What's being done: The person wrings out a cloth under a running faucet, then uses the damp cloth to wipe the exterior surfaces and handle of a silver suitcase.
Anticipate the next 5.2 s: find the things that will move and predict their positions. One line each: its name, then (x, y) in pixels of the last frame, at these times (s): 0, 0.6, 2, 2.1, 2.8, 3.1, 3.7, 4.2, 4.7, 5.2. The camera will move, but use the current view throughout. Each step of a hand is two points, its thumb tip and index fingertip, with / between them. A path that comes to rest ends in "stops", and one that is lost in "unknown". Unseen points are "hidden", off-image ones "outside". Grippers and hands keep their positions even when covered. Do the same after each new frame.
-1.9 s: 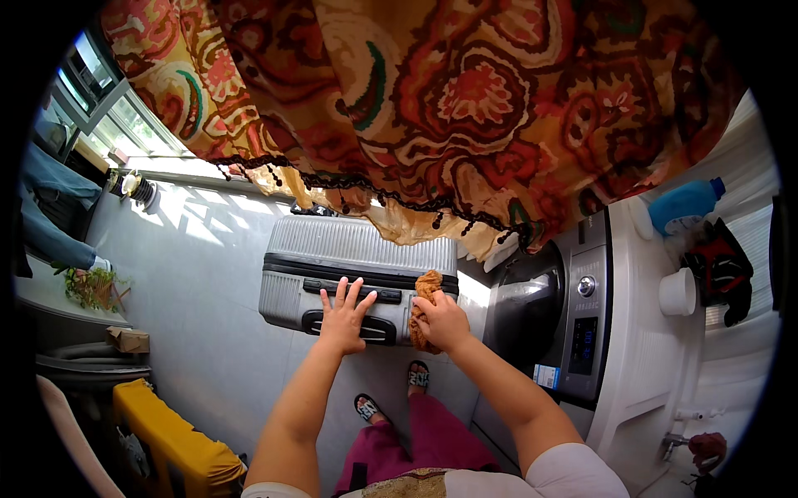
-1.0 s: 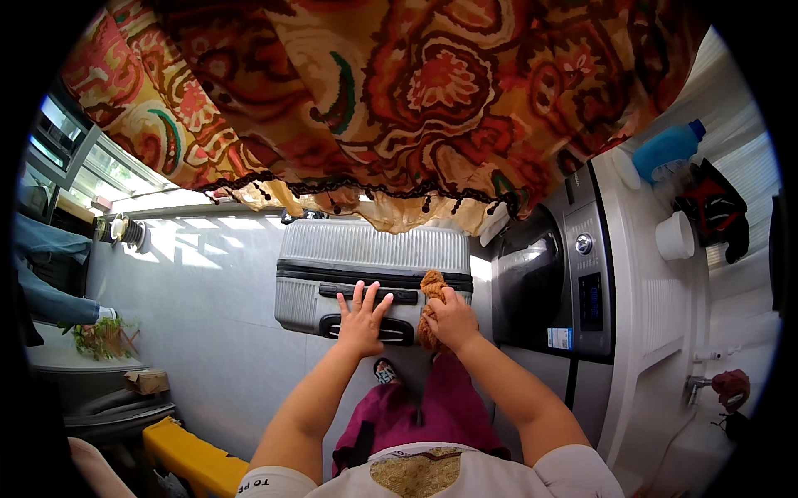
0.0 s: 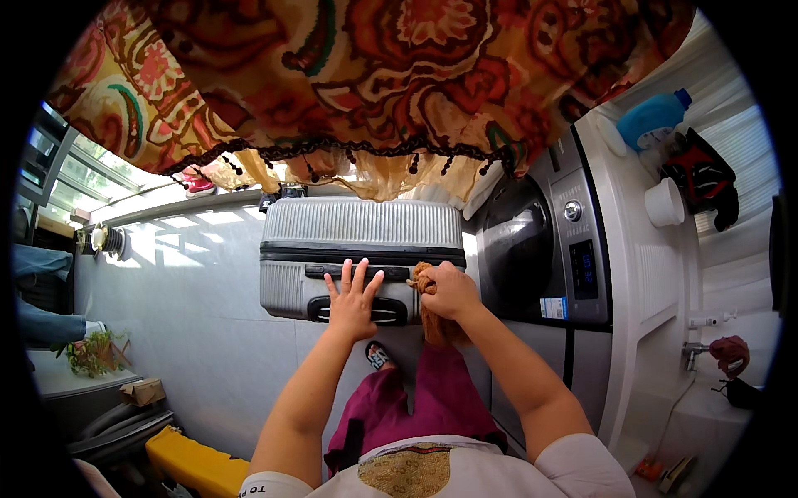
orange-brown cloth: (430, 305) (379, 275) (407, 284) (403, 281) (385, 279) (390, 281) (373, 253) (399, 257) (438, 268) (442, 306)
silver ribbed suitcase: (362, 259) (368, 256) (372, 261) (373, 260) (375, 264) (373, 265) (371, 261) (373, 263) (379, 264) (365, 260)
left hand: (368, 320)/(380, 274) (341, 280)/(323, 255) (340, 284)/(317, 263) (340, 284)/(319, 263) (342, 284)/(319, 262) (337, 285)/(316, 264) (349, 285)/(320, 258) (348, 284)/(320, 258) (379, 298)/(356, 258) (400, 310)/(374, 265)
right hand: (422, 295)/(422, 276) (376, 282)/(378, 268) (401, 294)/(397, 287) (395, 293)/(392, 287) (372, 294)/(370, 285) (387, 298)/(382, 289) (366, 270)/(358, 264) (393, 267)/(384, 262) (426, 269)/(434, 246) (420, 314)/(423, 307)

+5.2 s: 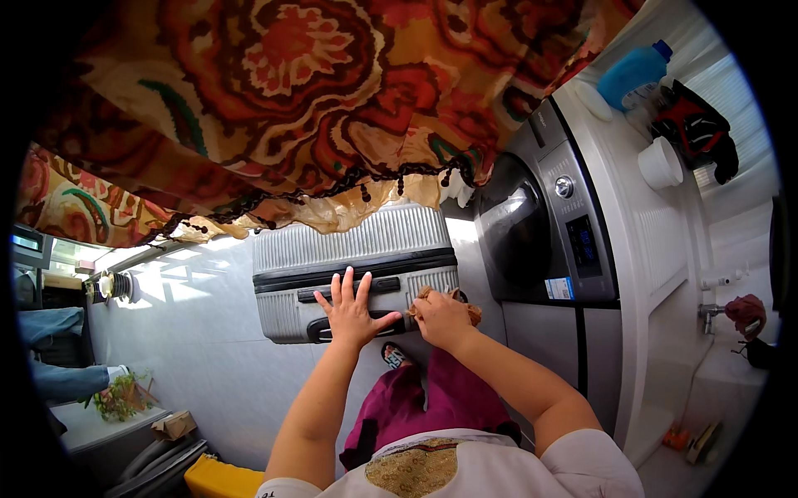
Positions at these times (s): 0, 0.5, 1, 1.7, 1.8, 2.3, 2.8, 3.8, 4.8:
orange-brown cloth: (439, 306) (434, 306) (428, 314) (414, 305) (412, 311) (412, 306) (406, 307) (419, 313) (420, 313)
right hand: (418, 317)/(420, 310) (411, 311)/(411, 311) (409, 296)/(409, 294) (410, 316)/(403, 304) (411, 317)/(406, 299) (403, 296)/(401, 276) (397, 295)/(398, 274) (417, 295)/(410, 290) (413, 299)/(407, 294)

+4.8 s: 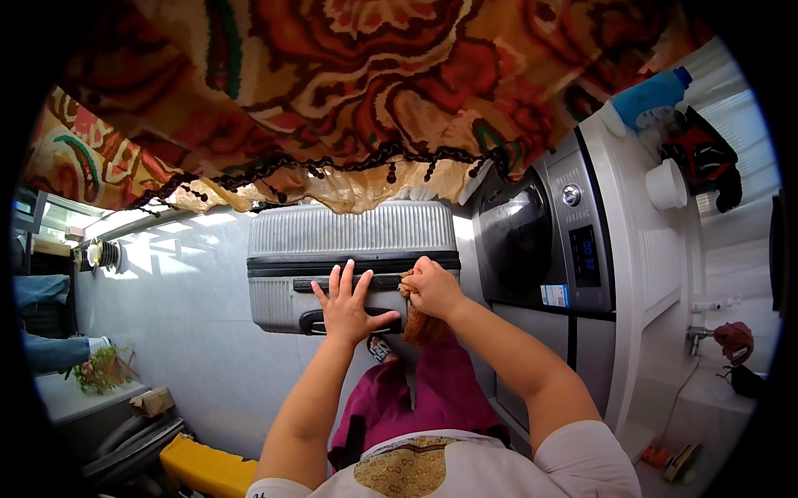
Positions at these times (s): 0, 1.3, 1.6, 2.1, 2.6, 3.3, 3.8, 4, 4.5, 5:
orange-brown cloth: (418, 308) (418, 306) (415, 307) (430, 307) (433, 309) (429, 310) (446, 308) (452, 303) (416, 310) (458, 305)
right hand: (412, 293)/(406, 287) (417, 285)/(412, 275) (408, 283)/(407, 279) (430, 281)/(427, 274) (438, 281)/(439, 276) (430, 285)/(431, 276) (468, 288)/(456, 272) (480, 284)/(461, 270) (460, 312)/(464, 284) (513, 307)/(500, 308)

